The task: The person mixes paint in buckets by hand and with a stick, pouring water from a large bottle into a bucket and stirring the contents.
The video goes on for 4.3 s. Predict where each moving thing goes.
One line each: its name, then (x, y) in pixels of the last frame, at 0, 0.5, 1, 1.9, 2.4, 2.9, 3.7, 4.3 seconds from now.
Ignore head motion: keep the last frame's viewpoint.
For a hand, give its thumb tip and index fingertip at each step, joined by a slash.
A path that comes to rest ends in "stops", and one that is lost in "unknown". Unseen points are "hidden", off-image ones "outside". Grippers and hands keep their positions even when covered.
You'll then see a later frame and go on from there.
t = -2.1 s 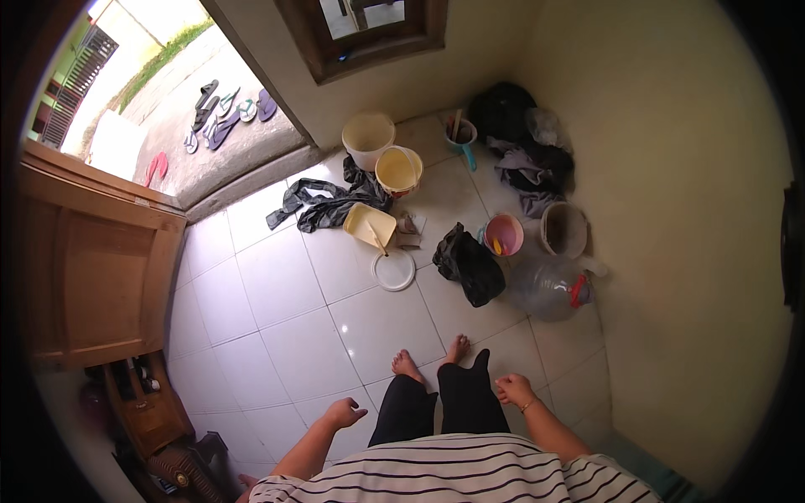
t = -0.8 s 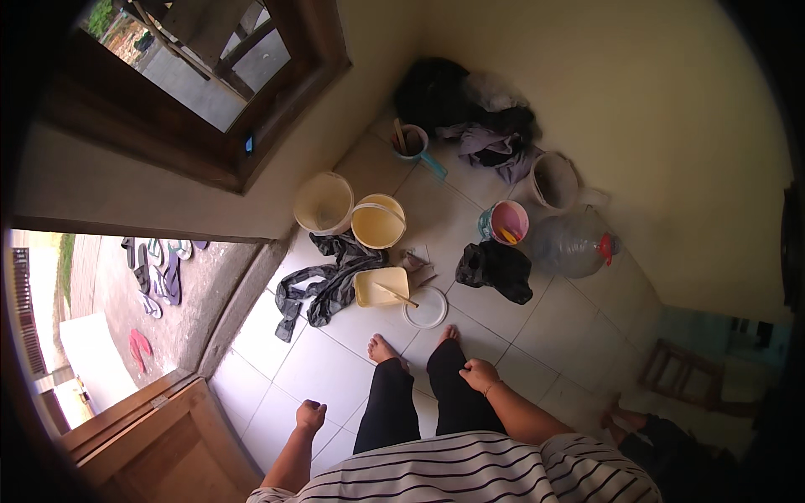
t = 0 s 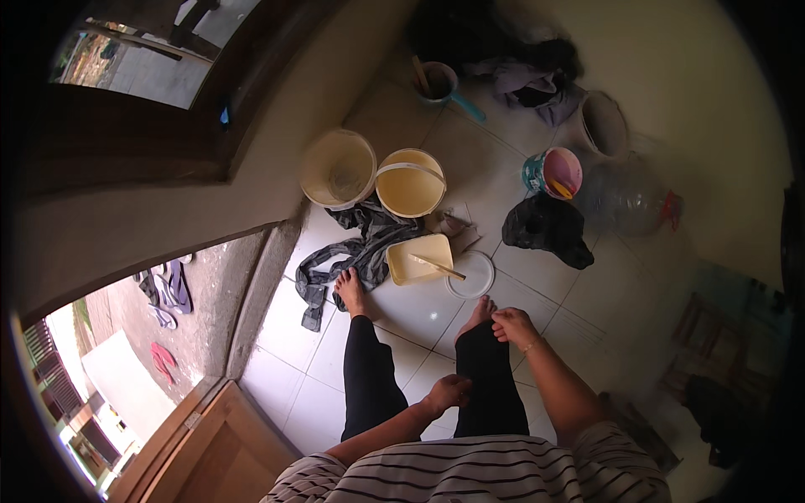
white paint bucket with handle and red label: (410, 184) (411, 185) (415, 183) (450, 142) stops
dark grey checked cloth: (361, 250) (361, 250) (361, 250) (361, 250) (357, 251) (334, 271) (336, 261) (330, 270)
left hand: (467, 386)/(468, 384) (429, 359)/(432, 367) (445, 352)/(445, 349) (451, 354)/(451, 356) (438, 350)/(438, 351) unknown
right hand: (493, 314)/(493, 318) (418, 206)/(419, 210) (428, 213)/(429, 209) (453, 199)/(454, 203) (374, 236)/(375, 236) (339, 276)/(340, 278) (338, 272)/(336, 262) (336, 285)/(342, 277)

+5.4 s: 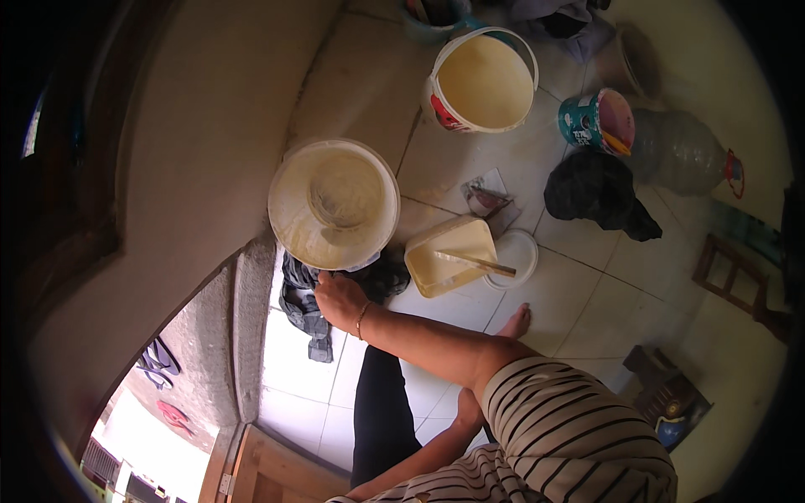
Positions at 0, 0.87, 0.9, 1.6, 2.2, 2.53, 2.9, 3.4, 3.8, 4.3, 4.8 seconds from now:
translucent paint-stained bucket: (333, 205) (333, 205) (333, 205) (320, 182) (349, 76) stops
dark grey checked cloth: (330, 290) (311, 296) (311, 296) (311, 296) (311, 296) (319, 267) (328, 264) (334, 262) stops
left hand: (490, 383)/(493, 375) (501, 371)/(495, 371) (502, 371)/(498, 374) (504, 367)/(496, 356) (509, 371)/(497, 354) (480, 375)/(466, 354) (310, 375)/(289, 364) (324, 374)/(302, 362) (508, 380)/(496, 375) (512, 380)/(502, 376) (512, 380)/(506, 378)
right hand: (327, 299)/(328, 299) (392, 242)/(424, 211) (400, 230)/(436, 201) (377, 208)/(388, 206) (383, 133)/(385, 133) (359, 283)/(370, 243) (348, 290)/(354, 272) (352, 306)/(356, 287) (505, 143)/(493, 157) (497, 119)/(493, 135) (497, 124)/(497, 132)

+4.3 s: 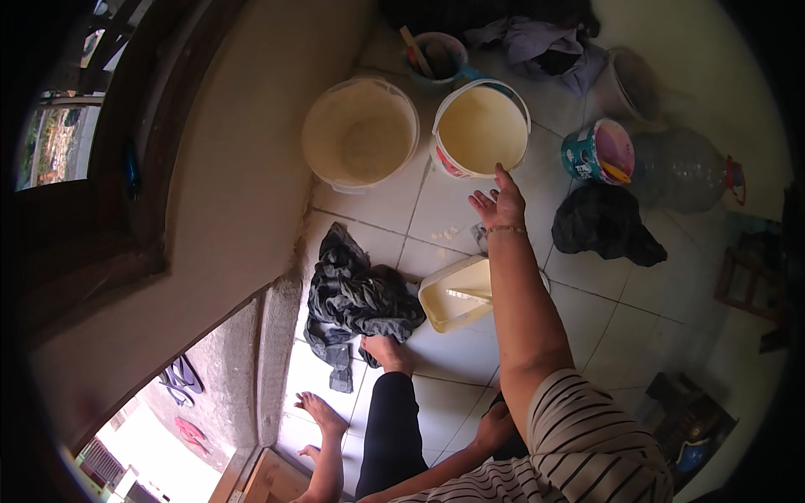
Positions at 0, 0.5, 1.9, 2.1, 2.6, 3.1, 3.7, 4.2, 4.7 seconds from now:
translucent paint-stained bucket: (360, 133) (360, 133) (349, 142) (365, 148) (384, 168) (393, 179) (355, 220) (360, 210) (356, 193)
right hand: (498, 164)/(498, 178) (499, 168)/(501, 175) (390, 189)/(387, 176) (422, 203)/(415, 190) (453, 222)/(449, 202) (478, 241)/(480, 203) (425, 268)/(430, 221) (407, 253)/(404, 231) (387, 221)/(407, 203)

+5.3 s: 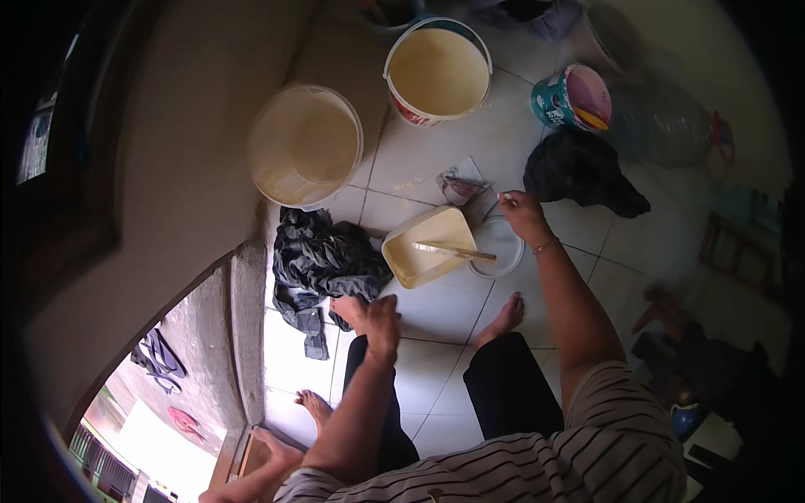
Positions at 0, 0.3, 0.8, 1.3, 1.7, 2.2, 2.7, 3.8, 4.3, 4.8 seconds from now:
dark grey checked cloth: (322, 267) (322, 267) (322, 267) (322, 267) (322, 267) (332, 261) (370, 280) (400, 267) (387, 209) (374, 274)
rectangular paint tub with brush: (429, 246) (434, 246) (465, 244) (543, 251) (558, 252) stops
small clear plastic packet: (460, 182) (460, 182) (460, 182) (460, 182) (460, 182) (460, 182) (460, 217) stops
brown sandpaper scrap: (462, 189) (462, 189) (462, 189) (462, 189) (462, 189) (462, 189) (477, 217) (505, 215) stops
left hand: (387, 296)/(396, 300) (357, 249)/(375, 258) (390, 241)/(412, 245) (500, 242)/(499, 249) (528, 248)/(522, 255) (347, 275)/(293, 254) (385, 298)/(372, 290) (367, 275)/(358, 277) (388, 300)/(380, 288) (458, 398)/(461, 394)
right hand: (499, 198)/(499, 203) (466, 221)/(466, 220) (484, 228)/(487, 223) (564, 239)/(567, 233) (585, 239)/(586, 236) (483, 242)/(489, 218) (482, 219)/(481, 215) (401, 237)/(405, 223) (375, 212)/(401, 187) (382, 241)/(386, 228)

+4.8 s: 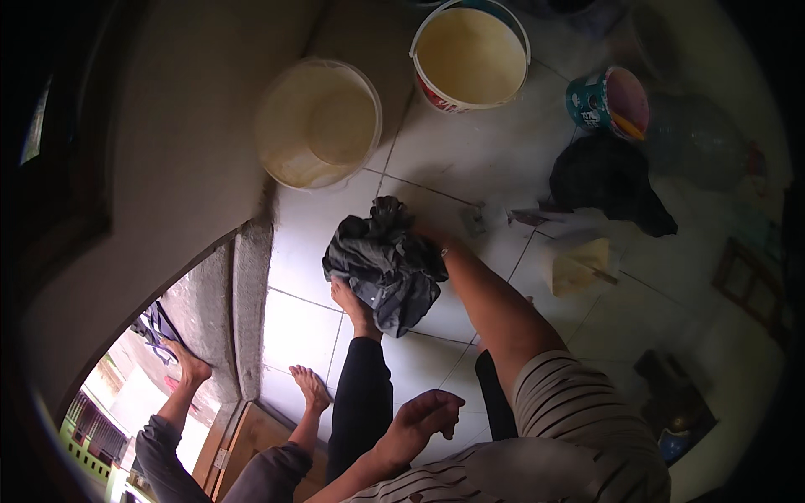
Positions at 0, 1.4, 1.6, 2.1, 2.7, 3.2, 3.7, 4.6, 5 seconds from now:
white paint bucket with handle and red label: (469, 58) (469, 58) (469, 58) (469, 58) (464, 63) (478, 84) (480, 212) (487, 158) (506, 78)
dark grey checked cloth: (384, 264) (377, 221) (394, 183) (392, 212) stops
left hand: (455, 409)/(458, 404) (466, 394)/(461, 385) (462, 392)/(457, 382) (480, 380)/(473, 375) (481, 360)/(475, 357) (475, 348)/(471, 345) (395, 291)/(413, 291) (407, 298)/(414, 294) (414, 291)/(421, 286)
right hand: (396, 231)/(401, 217) (400, 221)/(413, 208) (417, 190)/(437, 179) (481, 165)/(478, 166) (459, 40)/(476, 30) (485, 73)/(510, 81) (507, 268)/(520, 270) (500, 164)/(511, 175) (522, 64)/(530, 76)

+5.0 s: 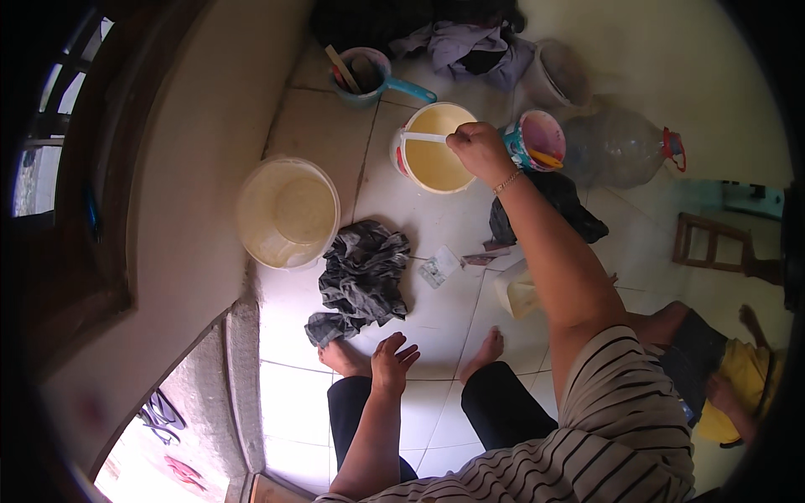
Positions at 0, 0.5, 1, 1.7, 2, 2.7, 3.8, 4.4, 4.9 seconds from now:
left hand: (393, 338)/(398, 334) (398, 332)/(404, 329) (401, 337)/(406, 333) (402, 340)/(408, 337) (408, 344)/(413, 342) (416, 345)/(420, 341) (387, 335)/(386, 320) (373, 332)/(371, 297) (371, 319)/(374, 288)
right hand: (449, 139)/(457, 146) (428, 225)/(432, 190) (435, 290)/(440, 274) (459, 321)/(479, 299) (469, 313)/(495, 296) (457, 298)/(460, 302) (425, 193)/(425, 208) (425, 76)/(425, 75) (408, 224)/(411, 223)

